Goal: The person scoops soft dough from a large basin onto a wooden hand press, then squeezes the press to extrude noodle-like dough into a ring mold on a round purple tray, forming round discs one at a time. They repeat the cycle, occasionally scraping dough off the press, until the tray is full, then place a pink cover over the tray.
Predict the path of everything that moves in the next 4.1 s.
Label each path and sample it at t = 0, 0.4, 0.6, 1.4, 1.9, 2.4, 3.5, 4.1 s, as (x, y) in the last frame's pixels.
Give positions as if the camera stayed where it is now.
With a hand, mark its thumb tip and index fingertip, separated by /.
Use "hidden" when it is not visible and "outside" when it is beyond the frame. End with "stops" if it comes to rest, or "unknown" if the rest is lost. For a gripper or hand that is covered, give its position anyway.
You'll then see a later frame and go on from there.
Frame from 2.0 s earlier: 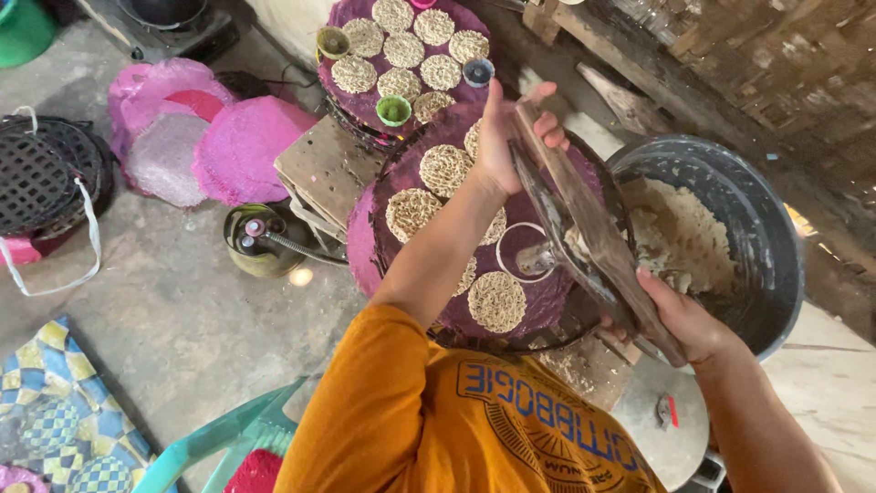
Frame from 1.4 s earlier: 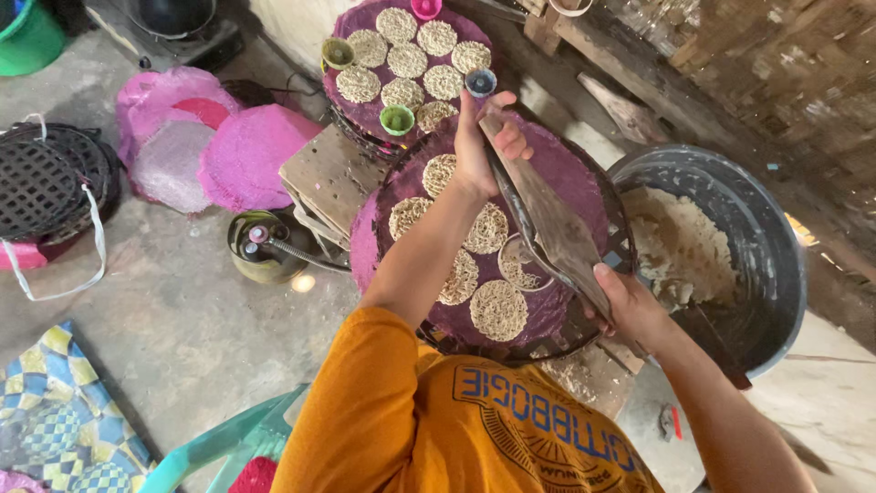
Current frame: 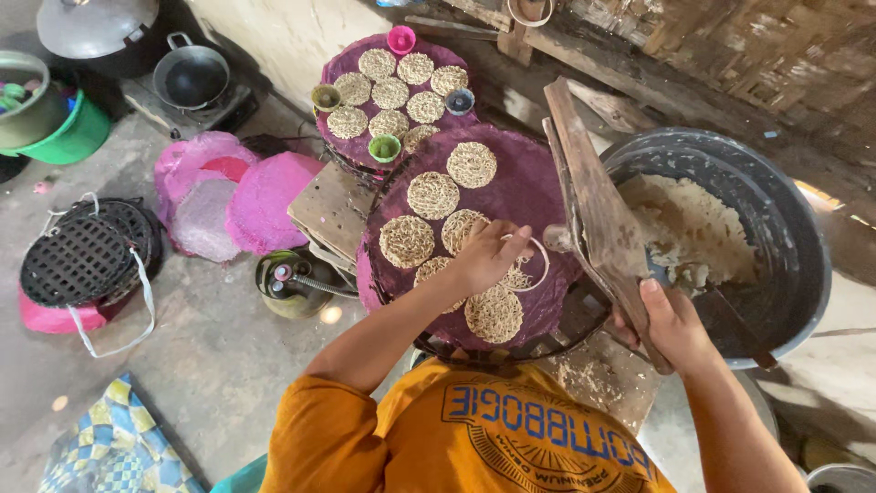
wooden press base with metal barrel: (576, 240) (575, 261) (649, 253) (624, 273) (510, 232) (458, 291) (479, 302) (655, 279)
wooden press handle with white plunger: (609, 226) (605, 229) (692, 239) outside (680, 261) (600, 301) (607, 324) (696, 333)
wooden-handled spatula: (739, 329) (739, 329) (739, 329) (739, 329) (717, 299) (699, 250) (678, 281) (861, 307)
lump of soft dough: hidden hidden hidden hidden hidden hidden (632, 261) (731, 282)
left hand: (526, 234)/(522, 240) (561, 258)/(559, 220) (629, 279)/(625, 262) (648, 292)/(666, 266) (562, 251)/(558, 233) (511, 307)/(499, 285) (510, 308)/(513, 294) (656, 293)/(664, 252)
right hand: (648, 280)/(622, 314) (648, 295)/(610, 321) (680, 270)/(692, 253) outside (702, 308)/(714, 307) (707, 268)/(705, 265) (669, 282)/(665, 276) outside/(857, 299)

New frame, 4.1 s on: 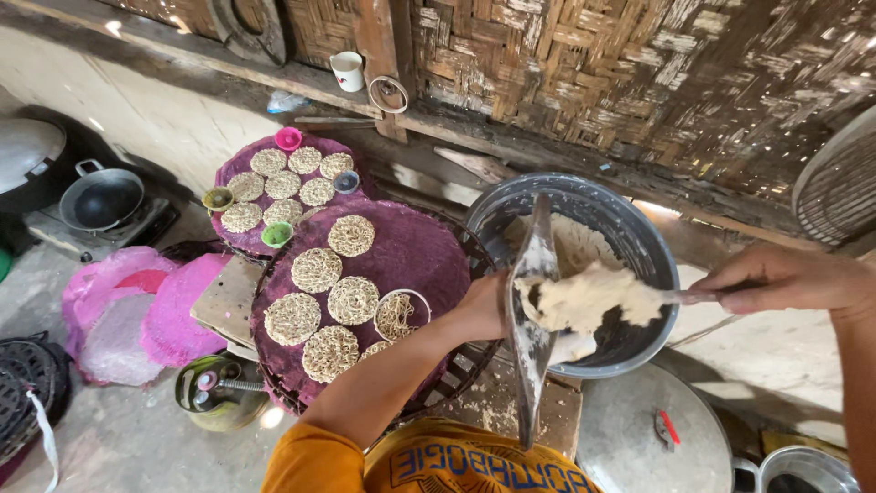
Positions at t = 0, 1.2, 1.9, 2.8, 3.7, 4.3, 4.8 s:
wooden press base with metal barrel: (528, 308) (535, 311) (532, 302) (521, 296) (511, 290) (508, 270) (513, 270)
wooden press handle with white plunger: (572, 349) (553, 361) (549, 353) (538, 354) (529, 352) (540, 335) (548, 324)
wooden-handled spatula: (677, 296) (694, 245) (688, 253) (666, 248) (661, 241) (616, 235) (632, 268)
lump of soft dough: (589, 297) (547, 286) (543, 278) (529, 272) (518, 262) (510, 241) (522, 247)
left hand: (531, 321)/(531, 283) (534, 309)/(528, 286) (534, 303)/(527, 278) (523, 299)/(515, 272) (517, 289)/(511, 263) (517, 271)/(511, 243) (524, 268)/(516, 240)
right hand: (714, 307)/(679, 290) (608, 274)/(597, 263) (596, 275)/(599, 272) (601, 271)/(610, 264) (602, 263)/(624, 253) (627, 258)/(633, 243) (625, 281)/(645, 277)

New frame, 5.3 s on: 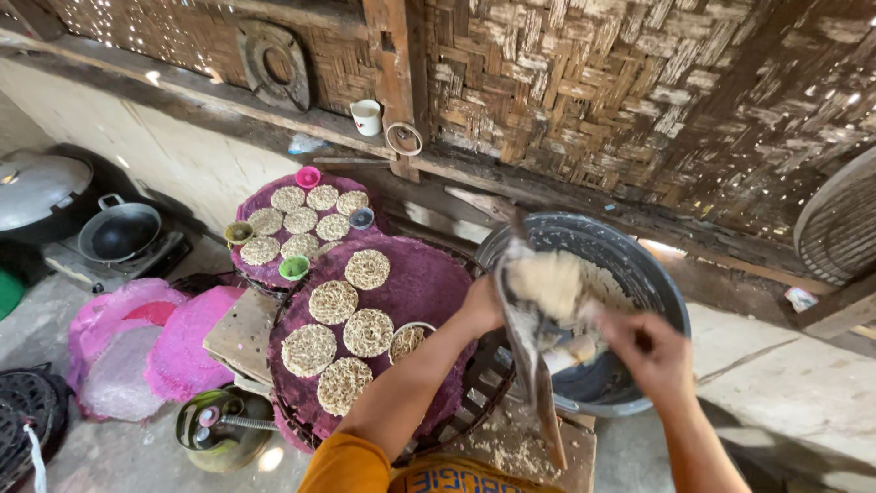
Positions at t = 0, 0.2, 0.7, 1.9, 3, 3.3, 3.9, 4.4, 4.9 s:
wooden press base with metal barrel: (520, 308) (527, 298) (416, 261) (442, 354) (443, 323) (449, 331) (434, 341) (414, 304) (276, 406)
wooden press handle with white plunger: (550, 370) (555, 377) (518, 345) (448, 331) (464, 295) (472, 311) (459, 328) (437, 286) (220, 381)
wooden-handled spatula: (623, 326) (622, 331) hidden (572, 367) stops
lump of soft dough: (545, 282) (535, 271) (416, 257) hidden hidden hidden hidden hidden hidden
left hand: (528, 300)/(522, 275) (531, 297)/(525, 281) (451, 282)/(456, 264) (448, 372)/(444, 336) (345, 211)/(379, 204) (362, 227)/(395, 225) (354, 235)/(389, 237) (431, 326)/(430, 307) (257, 377)/(269, 359)
right hand: (603, 328)/(613, 322) (598, 321)/(615, 323) (615, 328)/(622, 313) (449, 411)/(464, 317) (500, 331)/(496, 349) (513, 350)/(515, 361) (494, 370)/(504, 384) (461, 342)/(457, 310) (451, 348)/(465, 348)

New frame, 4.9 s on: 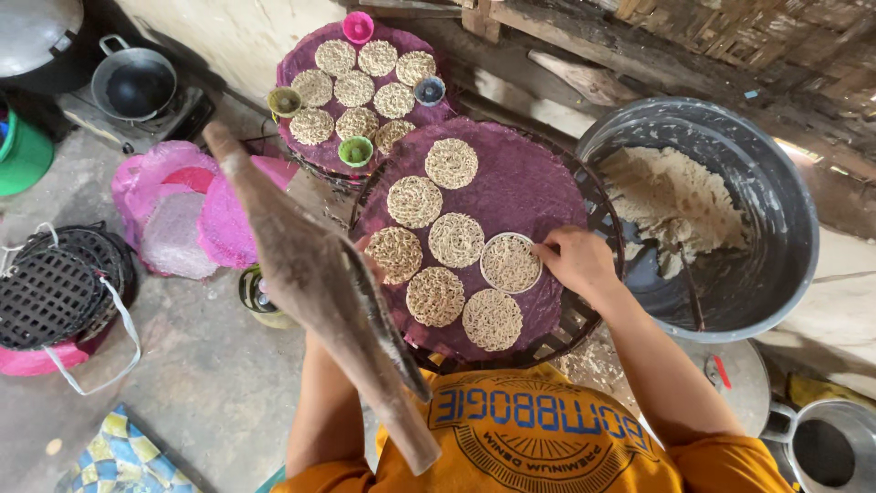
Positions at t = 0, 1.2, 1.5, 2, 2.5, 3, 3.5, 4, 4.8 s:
wooden press base with metal barrel: (372, 308) (351, 319) (370, 322) (389, 340) (445, 367) (437, 360) (426, 359) (425, 354) (540, 248)
wooden press handle with white plunger: (312, 281) (286, 292) (305, 294) (326, 314) (387, 312) (377, 312) (368, 323) (367, 322) (587, 226)
white ring mold: (511, 263) (538, 247) (538, 247) (538, 247) (538, 247) (538, 247) (530, 249) (522, 253) (526, 247)
left hand: (351, 279)/(358, 258) (320, 299)/(342, 270) (332, 301)/(359, 273) (350, 313)/(385, 290) (366, 295)/(407, 273) (362, 286)/(412, 274) (373, 316)/(359, 266) (398, 323)/(362, 265) (443, 95)/(513, 78)
right hand: (536, 250)/(550, 249) (559, 173)/(579, 171) (604, 202)/(608, 199) (603, 317)/(591, 317) (590, 383)/(578, 375) (614, 268)/(613, 258) (552, 274)/(544, 266) (534, 281)/(531, 278) (656, 276)/(582, 268)

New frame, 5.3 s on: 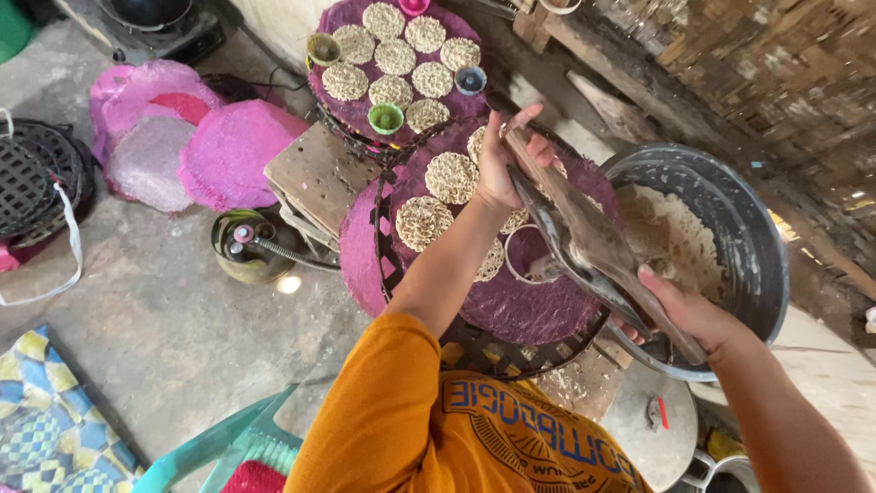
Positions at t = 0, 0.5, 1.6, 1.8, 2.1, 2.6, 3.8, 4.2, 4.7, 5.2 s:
wooden press base with metal barrel: (561, 249) (547, 227) (596, 194) (679, 176) (668, 288) (615, 262) (528, 284) (517, 298) (545, 282) (653, 319)
wooden press handle with white plunger: (594, 236) (575, 214) (630, 169) (728, 168) (811, 290) (793, 290) (627, 310) (621, 326) (604, 335) (624, 344)
wooden-handled spatula: (670, 331) (670, 331) (670, 331) (670, 331) (670, 331) (670, 331) (655, 312) (657, 329) (736, 346) (839, 380)
lump of soft dough: hidden hidden hidden hidden hidden hidden (607, 280) (600, 303) (662, 287) (698, 325)
left hand: (490, 108)/(540, 103) (475, 77)/(521, 75) (590, 198)/(597, 163) (628, 205)/(634, 190) (618, 300)/(628, 278) (624, 285)/(637, 266) (563, 309)/(568, 287) (555, 318)/(565, 303) (577, 317)/(591, 287) (650, 322)/(664, 295)
right hand: (640, 269)/(615, 308) (613, 245)/(606, 281) (636, 248)/(616, 263) (705, 203)/(705, 214) (731, 295)/(803, 249) (864, 313)/(856, 306) (660, 334)/(652, 333) (662, 342)/(648, 337) (750, 379)/(732, 370) outside/(837, 371)

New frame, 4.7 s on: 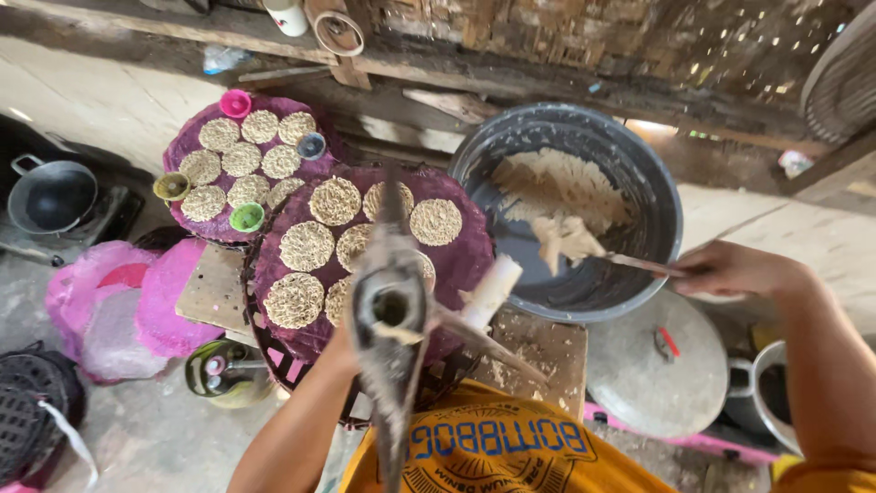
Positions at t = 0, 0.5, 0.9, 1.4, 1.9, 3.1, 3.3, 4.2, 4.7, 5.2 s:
wooden press base with metal barrel: (390, 308) (543, 281) (533, 262) (517, 247) (496, 244) (515, 244) (516, 251) (512, 241) (525, 226) (543, 207)
wooden press handle with white plunger: (468, 329) (525, 318) (557, 312) (541, 301) (525, 303) (533, 302) (533, 309) (549, 298) (554, 286) (555, 283)
wooden-handled spatula: (641, 264) (711, 259) (698, 249) (671, 215) (646, 197) (646, 197) (650, 221) (574, 255) (616, 243) (625, 226)
lump of soft dough: (564, 240) (593, 263) (553, 251) (534, 229) (511, 221) (531, 226) (532, 234) (521, 221) (544, 209) (561, 185)
left hand: (438, 324)/(435, 291) (540, 285)/(543, 253) (533, 261)/(522, 235) (515, 244)/(505, 231) (509, 236)/(500, 214) (509, 240)/(505, 228) (507, 244)/(500, 235) (521, 233)/(513, 206) (530, 210)/(524, 183) (549, 192)/(538, 187)
right hand: (674, 287)/(663, 284) (768, 263)/(727, 247) (642, 270)/(597, 235) (718, 200)/(713, 180) (700, 194)/(683, 184) (696, 193)/(718, 162) (662, 211)/(666, 193) (596, 278)/(589, 260) (625, 259)/(636, 241) (624, 230)/(634, 214)

